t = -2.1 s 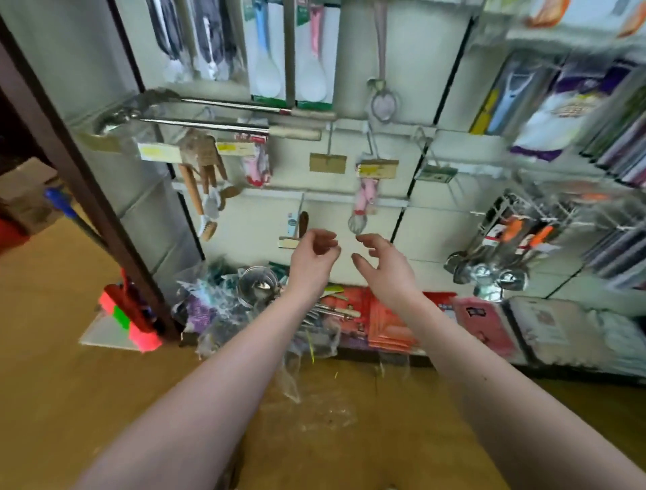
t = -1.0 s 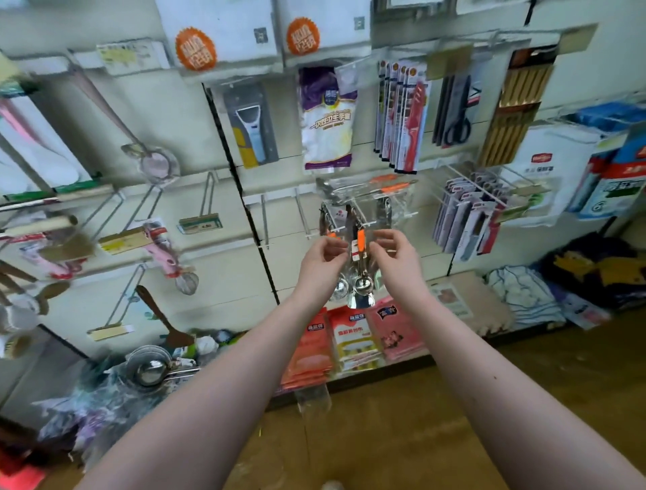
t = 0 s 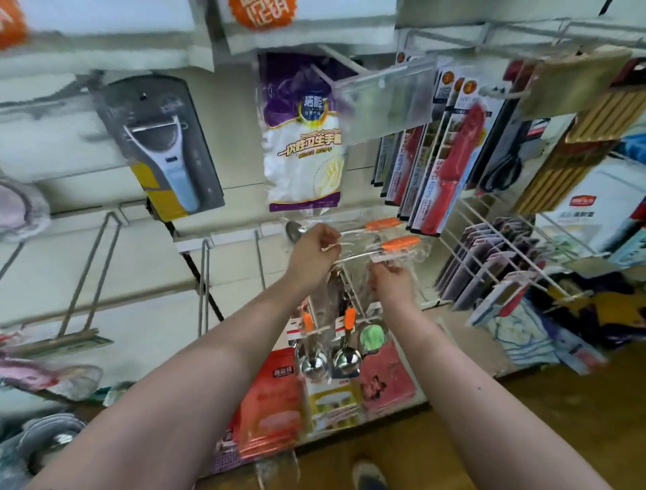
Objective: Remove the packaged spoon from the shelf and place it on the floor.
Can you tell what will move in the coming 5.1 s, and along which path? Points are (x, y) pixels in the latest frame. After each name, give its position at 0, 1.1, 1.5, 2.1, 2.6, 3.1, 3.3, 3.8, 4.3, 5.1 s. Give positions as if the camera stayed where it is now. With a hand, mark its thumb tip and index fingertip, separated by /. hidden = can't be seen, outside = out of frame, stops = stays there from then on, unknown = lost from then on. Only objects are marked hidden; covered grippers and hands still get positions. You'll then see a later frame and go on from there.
packaged orange-handled steel spoon: (341, 229) (348, 245) (344, 244) (287, 281) (224, 364) outside outside hidden hidden hidden
packaged orange-handled steel spoon: (365, 254) (355, 262) (354, 261) (311, 294) (268, 353) outside outside hidden hidden hidden
left hand: (337, 246)/(338, 238) (342, 242)/(331, 243) (338, 241)/(333, 236) (301, 284)/(295, 295) (248, 370)/(241, 379) outside outside unknown
right hand: (369, 264)/(368, 270) (358, 246)/(353, 251) (362, 248)/(354, 250) (307, 274)/(309, 281) (254, 349)/(259, 357) outside outside unknown

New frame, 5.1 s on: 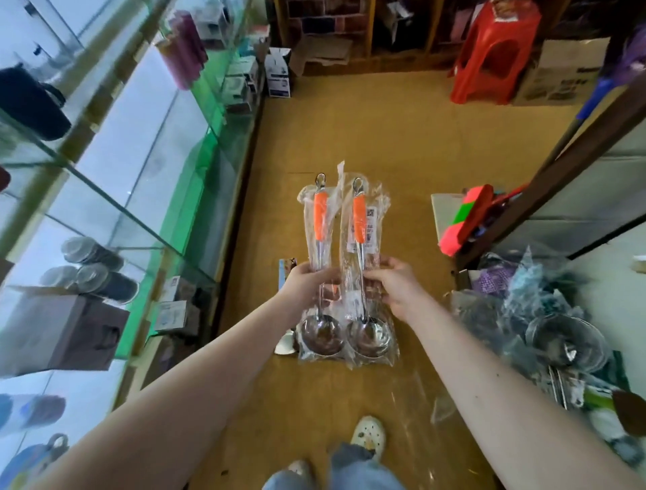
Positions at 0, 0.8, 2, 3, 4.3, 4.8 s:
packaged orange-handled steel spoon: (320, 268) (321, 277) (335, 301) (340, 303) (340, 303) hidden
packaged orange-handled steel spoon: (362, 270) (354, 276) (354, 300) (356, 302) (356, 302) hidden
left hand: (340, 273)/(333, 273) (319, 280)/(316, 276) (336, 308)/(336, 294) (332, 297)/(333, 290) (455, 262)/(460, 246) (607, 342)/(625, 320)
right hand: (360, 274)/(365, 261) (348, 275)/(356, 271) (352, 301)/(350, 290) (345, 300)/(346, 294) (488, 265)/(490, 255) outside

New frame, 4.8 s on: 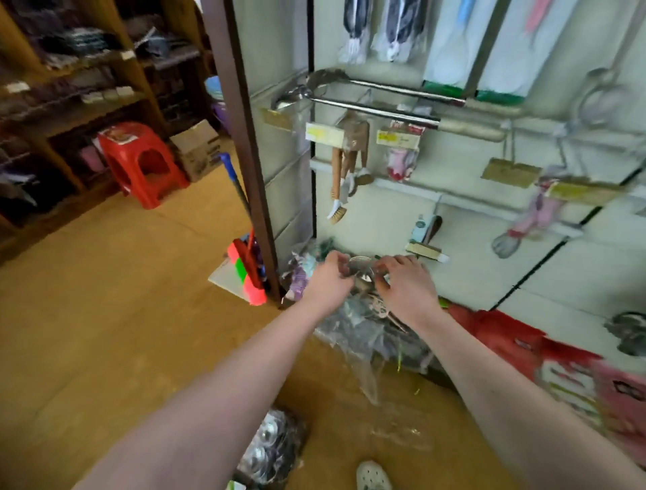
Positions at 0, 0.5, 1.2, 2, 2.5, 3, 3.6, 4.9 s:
left hand: (352, 278)/(346, 261) (528, 326)/(522, 308) outside outside outside outside outside outside
right hand: (376, 268)/(376, 259) (581, 329)/(578, 314) outside outside outside outside outside outside

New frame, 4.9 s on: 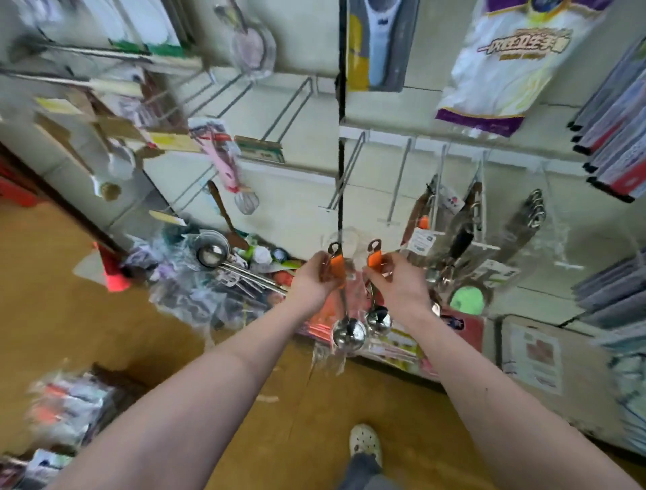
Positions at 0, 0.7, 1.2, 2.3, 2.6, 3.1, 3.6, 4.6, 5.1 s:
packaged orange-handled spoon with tag: (342, 297) outside outside outside outside outside (31, 427) (60, 423) (53, 423)
orange-handled steel spoon with tag: (376, 286) outside outside outside outside outside (52, 410) (76, 400) (77, 402)
left hand: (345, 279)/(332, 257) outside outside outside outside outside (35, 425)/(31, 427) (59, 424)/(62, 424) (61, 417)/(51, 425)
right hand: (363, 264)/(374, 263) outside outside outside outside outside (35, 413)/(39, 413) (65, 403)/(56, 396) (66, 406)/(58, 397)

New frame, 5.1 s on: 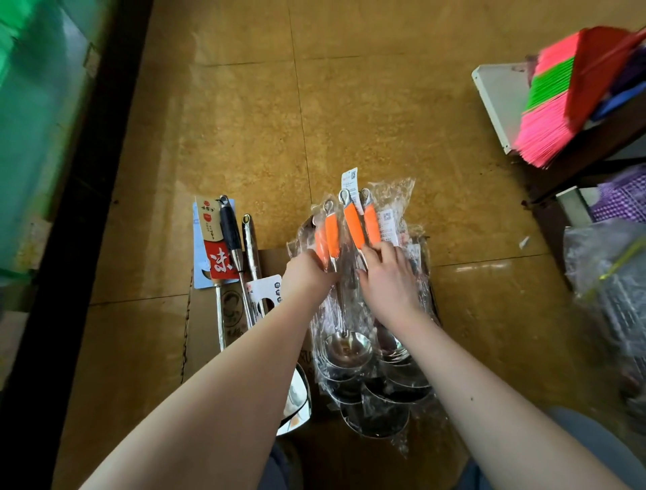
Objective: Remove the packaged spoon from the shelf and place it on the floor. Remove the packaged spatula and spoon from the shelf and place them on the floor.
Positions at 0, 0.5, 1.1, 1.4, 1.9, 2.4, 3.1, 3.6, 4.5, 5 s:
packaged orange-handled spoon with tag: (337, 283) (365, 286) stops
orange-handled steel spoon with tag: (367, 273) (399, 277) stops
left hand: (340, 273)/(322, 269) (336, 241)/(321, 230) unknown
right hand: (362, 268)/(364, 237) (382, 268)/(385, 242) unknown

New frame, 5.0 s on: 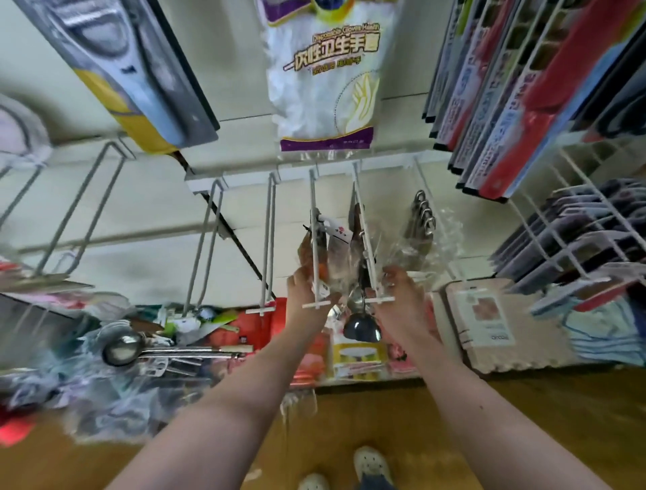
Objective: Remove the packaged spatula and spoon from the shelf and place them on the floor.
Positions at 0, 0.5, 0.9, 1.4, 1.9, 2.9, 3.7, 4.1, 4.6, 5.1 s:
packaged orange-handled spoon with white label: (325, 288) (325, 290) (328, 290) (328, 299) (323, 346) outside outside outside hidden outside
packaged black-handled steel spatula: (363, 295) (363, 295) (362, 293) (366, 301) (369, 343) (42, 484) outside outside outside outside
left hand: (339, 296)/(308, 271) (325, 278)/(307, 270) (333, 278)/(324, 279) (329, 284)/(325, 280) (322, 332)/(317, 323) outside outside unknown
right hand: (368, 293)/(385, 270) (355, 279)/(373, 273) (357, 274)/(370, 272) (363, 288)/(371, 280) (360, 333)/(375, 319) outside outside unknown

